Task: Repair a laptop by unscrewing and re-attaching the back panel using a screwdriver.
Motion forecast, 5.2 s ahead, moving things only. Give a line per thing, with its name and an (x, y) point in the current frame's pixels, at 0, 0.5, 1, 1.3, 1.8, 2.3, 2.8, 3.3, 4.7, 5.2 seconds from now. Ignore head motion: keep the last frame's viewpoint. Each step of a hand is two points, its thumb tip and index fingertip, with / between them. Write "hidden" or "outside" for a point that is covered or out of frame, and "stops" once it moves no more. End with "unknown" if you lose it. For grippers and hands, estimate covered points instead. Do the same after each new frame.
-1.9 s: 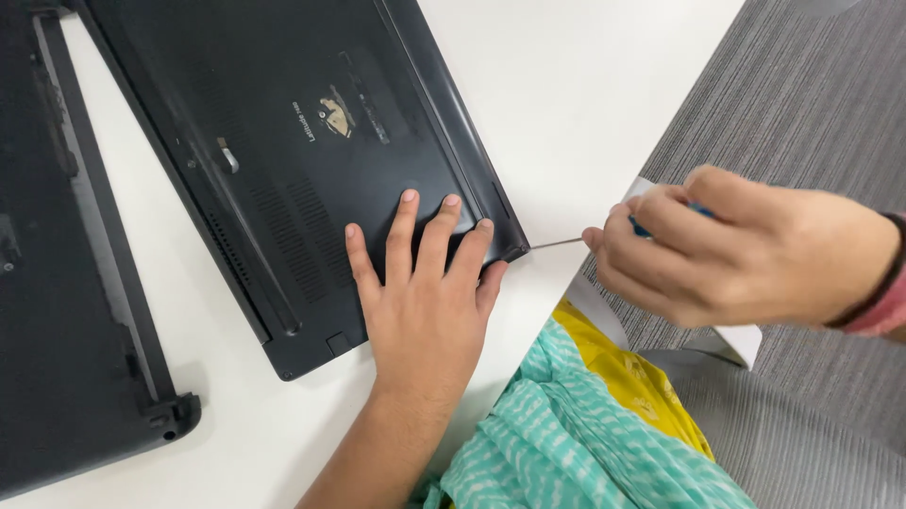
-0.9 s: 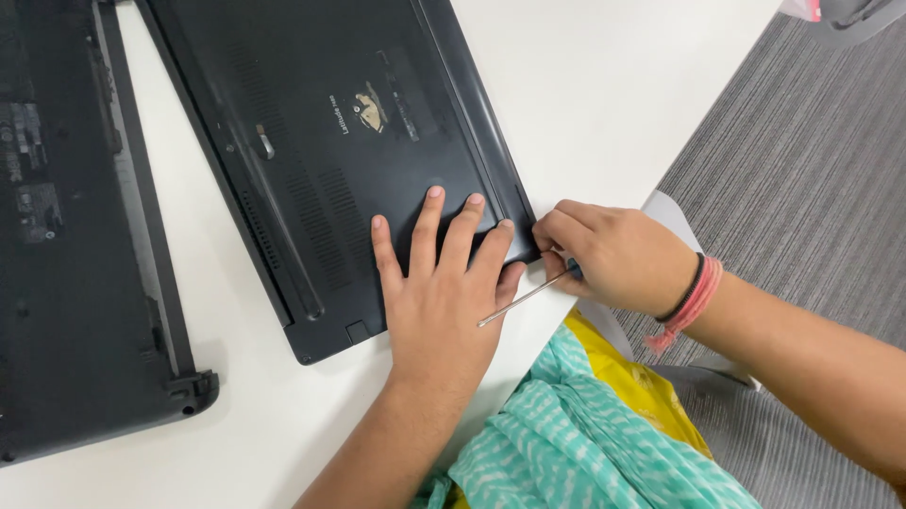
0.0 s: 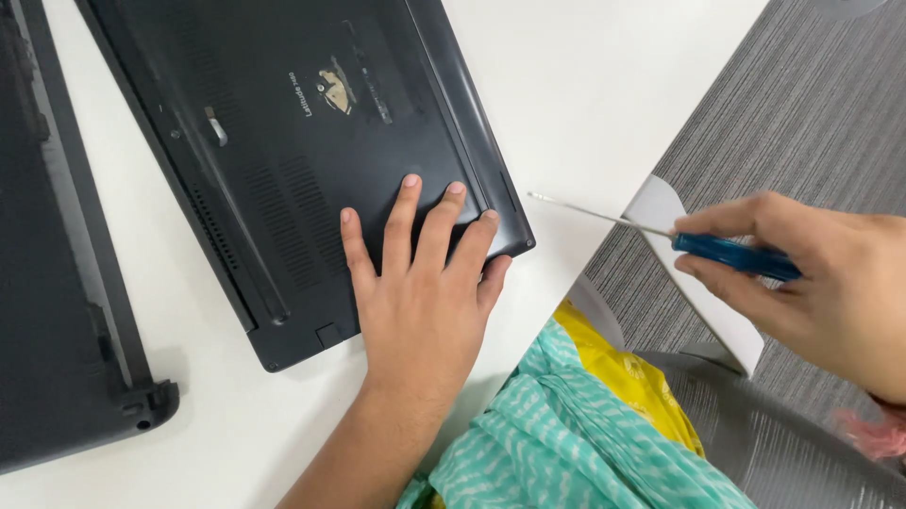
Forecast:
blue-handled screwdriver: (679, 239) (665, 271) (668, 273) (670, 272) (655, 253) (647, 232) (678, 217) (606, 227) (581, 157) (600, 142)
black Latitude laptop with torn sticker: (311, 110) (311, 110) (311, 110) (311, 110) (311, 110) (311, 110) (311, 110) (311, 110) (344, 51) (365, 36)
left hand: (504, 263)/(486, 225) (505, 267)/(487, 229) (506, 265)/(487, 227) (508, 265)/(490, 228) (508, 263)/(489, 224) (507, 264)/(488, 226) (510, 260)/(492, 222) (514, 271)/(498, 212) (388, 390)/(377, 343) (363, 353)/(365, 319)
right hand: (684, 281)/(686, 231) (671, 295)/(679, 257) (669, 299)/(680, 261) (673, 295)/(684, 261) (678, 294)/(691, 250) (678, 264)/(680, 211) (690, 251)/(695, 212) (613, 252)/(602, 244) (590, 207)/(601, 223) (600, 193)/(595, 204)

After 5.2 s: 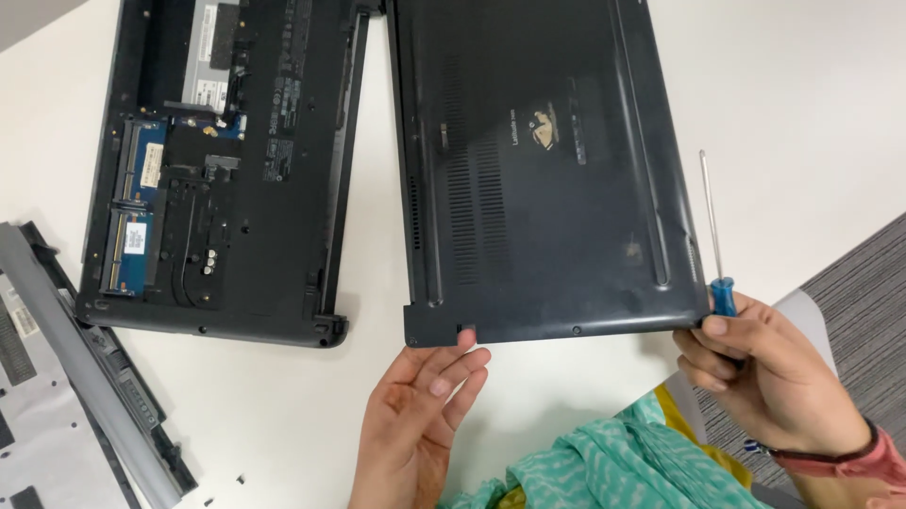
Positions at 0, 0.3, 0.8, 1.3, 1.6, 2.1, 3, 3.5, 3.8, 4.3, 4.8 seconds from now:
blue-handled screwdriver: (719, 269) (695, 286) (696, 298) (709, 211) (720, 86) (743, 97) (760, 36) (769, 132) (764, 167) outside (837, 183)
black Latitude laptop with torn sticker: (535, 137) (565, 126) (583, 129) (587, 128) (599, 127) (618, 120) (606, 131) (597, 158) (590, 178) (581, 180) (580, 211)
left hand: (443, 365)/(454, 341) (402, 304)/(431, 317) (406, 298)/(428, 314) (405, 282)/(430, 301) (407, 280)/(418, 294) (444, 304)/(423, 260) (449, 292)/(438, 280) (383, 257)/(377, 223) (383, 267)/(301, 200) (388, 258)/(308, 194) (367, 236)/(328, 186)
right hand: (707, 316)/(699, 325) (681, 331)/(683, 340) (675, 336)/(676, 344) (702, 242)/(678, 236) (715, 118)/(736, 149) (741, 121)/(776, 169) (744, 62)/(757, 100) (748, 154)/(744, 191) (747, 188)/(764, 229) (849, 145)/(821, 169) (791, 199)/(772, 211)

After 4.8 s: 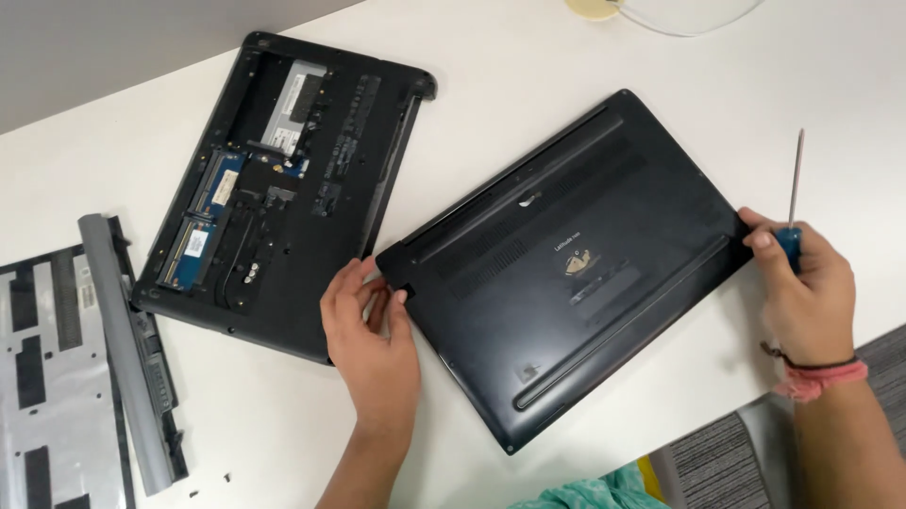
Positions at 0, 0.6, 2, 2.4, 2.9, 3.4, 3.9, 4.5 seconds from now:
blue-handled screwdriver: (791, 215) (800, 234) (768, 247) (779, 239) (781, 226) (537, 58) (549, 41) (561, 52)
black Latitude laptop with torn sticker: (569, 259) (592, 259) (583, 274) (589, 275) (587, 274) (595, 283) (598, 285) (598, 300)
black laptop with exposed internals: (287, 194) (287, 194) (287, 194) (287, 194) (287, 194) (378, 133) (423, 115) (434, 121)
left hand: (398, 297)/(365, 260) (413, 284)/(387, 264) (421, 322)/(388, 280) (423, 331)/(394, 289) (426, 336)/(392, 283) (426, 347)/(393, 297) (429, 366)/(397, 307) (429, 371)/(400, 324)
right hand: (756, 233)/(746, 245) (769, 248)/(763, 254) (746, 261)/(736, 271) (752, 253)/(747, 266) (761, 241)/(751, 255) (538, 116)/(566, 101) (561, 107)/(582, 80) (565, 117)/(589, 92)

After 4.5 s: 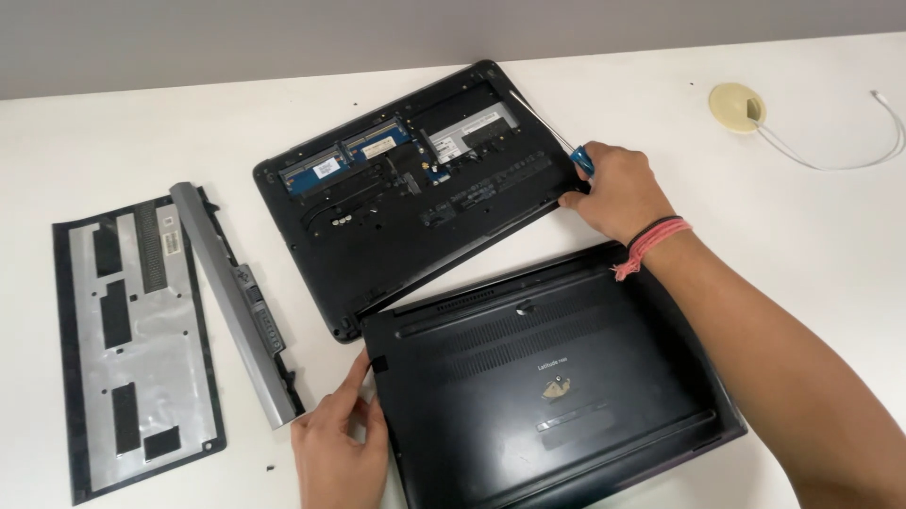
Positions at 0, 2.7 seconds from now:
blue-handled screwdriver: (566, 144) (691, 156)
black Latitude laptop with torn sticker: (552, 379) (475, 403)
black laptop with exposed internals: (418, 191) (555, 159)
left hand: (378, 403)/(365, 354) (299, 405)/(302, 376)
right hand: (561, 201)/(588, 184) (667, 180)/(679, 179)

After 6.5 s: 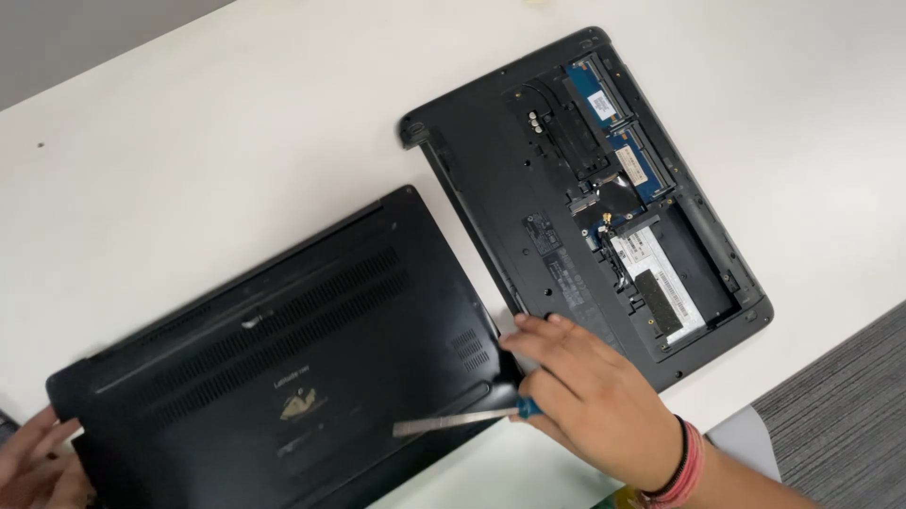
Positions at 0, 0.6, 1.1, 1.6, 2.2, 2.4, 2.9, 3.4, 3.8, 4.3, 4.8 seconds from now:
blue-handled screwdriver: (503, 411) (672, 100) (624, 138) (645, 187) (632, 355) (636, 310) (645, 298) (619, 307) (542, 307) (558, 256) (536, 246)
black Latitude laptop with torn sticker: (290, 385) (309, 368) (300, 366) (310, 350) (328, 378) (319, 385) (310, 388) (340, 367) (330, 362) (343, 327) (310, 322)
black laptop with exposed internals: (587, 233) (574, 227) (549, 247) (560, 250) (579, 207) stops
left hand: (69, 455)/(46, 408) (68, 484)/(33, 431) (15, 371)/outside (87, 446)/(52, 398) outside/(13, 452) outside/(11, 465) outside/(29, 450) outside/(67, 467) outside outside outside
right hand: (514, 416)/(538, 394) (608, 188)/(657, 125) (579, 201)/(628, 122) (604, 250)/(647, 198) (620, 352)/(648, 348) (616, 320)/(640, 314) (617, 312)/(655, 324) (584, 353)/(625, 343) (553, 372)/(567, 336) (554, 329)/(561, 285) (533, 323)/(529, 274)

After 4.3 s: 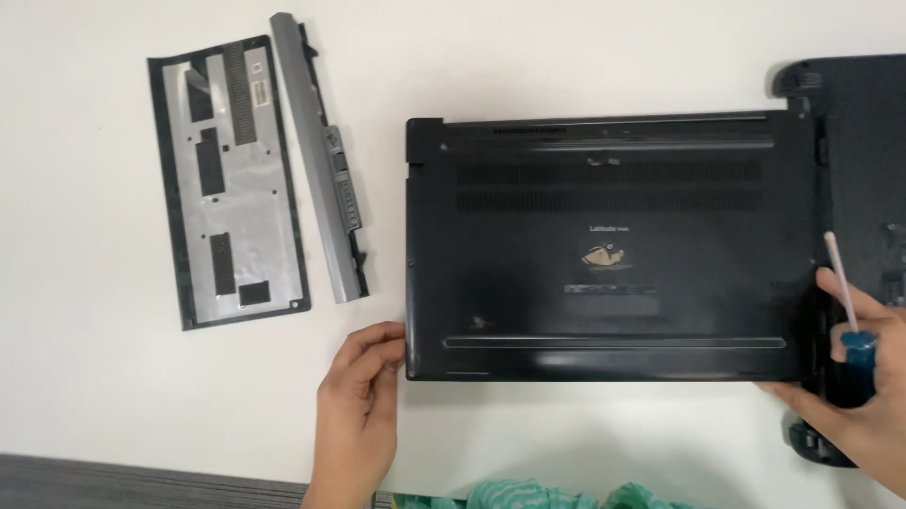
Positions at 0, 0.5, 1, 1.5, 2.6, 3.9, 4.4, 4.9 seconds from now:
blue-handled screwdriver: (852, 325) (825, 301) (877, 225) (774, 94) (831, 295) (810, 347) (839, 398) (839, 410)
black Latitude laptop with torn sticker: (609, 247) (588, 226) (587, 209) (574, 205) (615, 232) (587, 251) (614, 221) (613, 226)
left hand: (392, 367)/(410, 347) (400, 341)/(403, 334) (381, 270)/(379, 252) (417, 308)/(368, 266) (378, 404)/(317, 330) (578, 464)/(492, 351) (535, 448)/(493, 295) (540, 436)/(507, 330)
right hand: (777, 388)/(835, 354) (751, 368)/(792, 321) (807, 297)/(845, 265) (755, 159)/(772, 120) (816, 334)/(831, 346) (768, 401)/(822, 342) (789, 429)/(845, 413) (787, 436)/(838, 455)

